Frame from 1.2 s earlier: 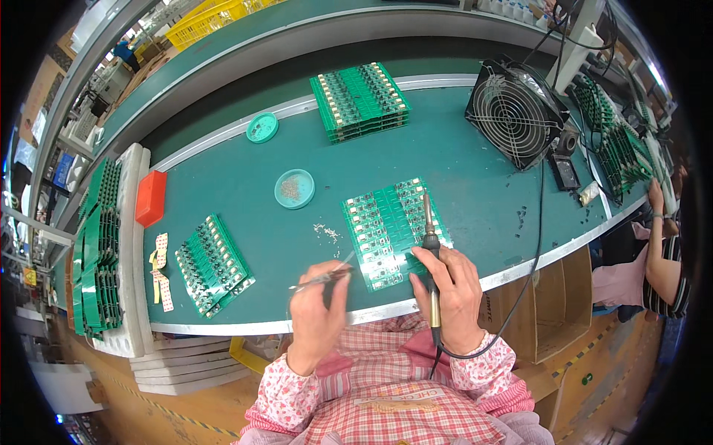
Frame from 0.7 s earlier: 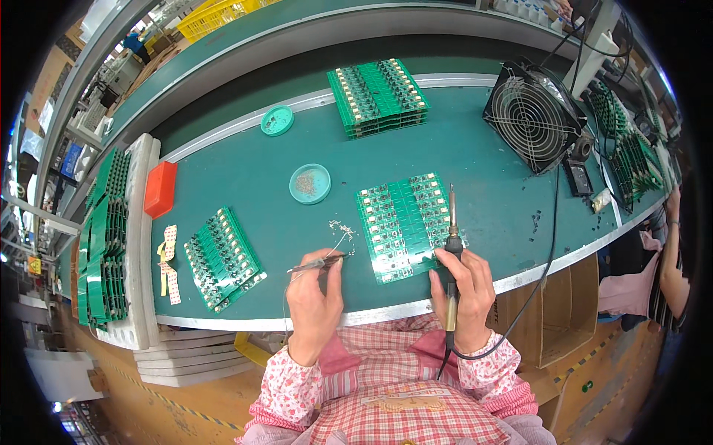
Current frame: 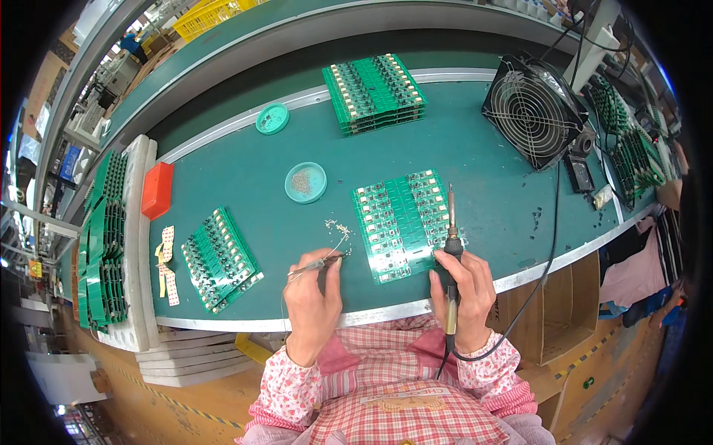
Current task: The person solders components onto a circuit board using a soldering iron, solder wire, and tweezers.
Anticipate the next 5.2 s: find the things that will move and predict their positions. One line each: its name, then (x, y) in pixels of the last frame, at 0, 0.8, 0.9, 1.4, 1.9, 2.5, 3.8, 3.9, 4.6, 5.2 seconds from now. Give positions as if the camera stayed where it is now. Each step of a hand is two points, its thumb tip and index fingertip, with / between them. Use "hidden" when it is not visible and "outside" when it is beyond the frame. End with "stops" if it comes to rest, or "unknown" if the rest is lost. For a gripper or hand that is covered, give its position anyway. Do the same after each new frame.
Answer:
soldering iron: (453, 254) (458, 257) (457, 257) (460, 261) (457, 309) (452, 308) (438, 309) (438, 309) (448, 261) (463, 259)
metal tweezers: (317, 264) (348, 282) (347, 282) (352, 283) (353, 283) (354, 282) (358, 283) (358, 283) (355, 282) (315, 260)
thin solder wire: (321, 260) (329, 286) (329, 286) (332, 288) (332, 289) (334, 289) (337, 290) (337, 290) (333, 288) (319, 256)
left hand: (334, 264)/(332, 257) (366, 281)/(368, 272) stops
right hand: (436, 275)/(440, 253) (437, 275)/(447, 254) (437, 275)/(446, 254) (440, 278)/(450, 257) (451, 313)/(454, 304) (444, 315)/(447, 304) (420, 314)/(423, 306) (422, 313)/(424, 305) (434, 278)/(437, 259) (443, 276)/(451, 256)

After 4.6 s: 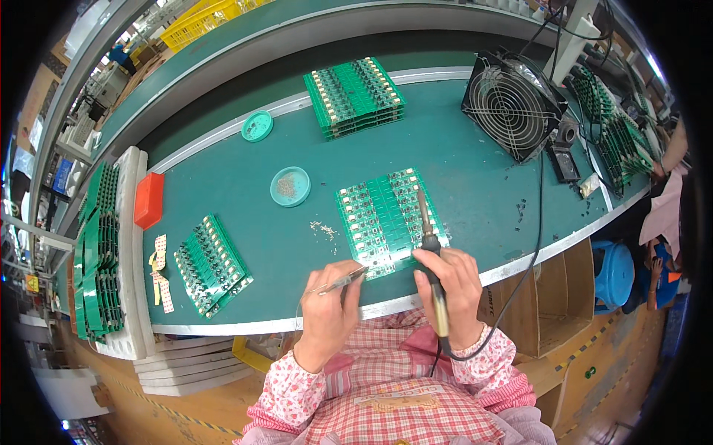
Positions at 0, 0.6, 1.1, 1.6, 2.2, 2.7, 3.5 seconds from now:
soldering iron: (432, 256) (447, 254) (445, 255) (446, 256) (446, 256) (445, 256) (450, 294)
metal tweezers: (342, 281) (301, 261) (305, 264) (306, 266) (307, 268) (311, 270) (339, 287)
thin solder wire: (321, 288) (306, 258) (308, 261) (311, 262) (311, 263) (313, 266) (321, 292)
left hand: (355, 280)/(358, 269) (323, 263)/(320, 254) (324, 264)/(322, 256) (324, 265)/(322, 259) (324, 266)/(322, 258) (327, 266)/(325, 258) (354, 286)/(355, 278)
right hand: (419, 274)/(420, 255) (429, 271)/(435, 251) (430, 273)/(434, 253) (430, 272)/(435, 254) (430, 272)/(435, 253) (430, 271)/(434, 253) (439, 302)/(443, 290)

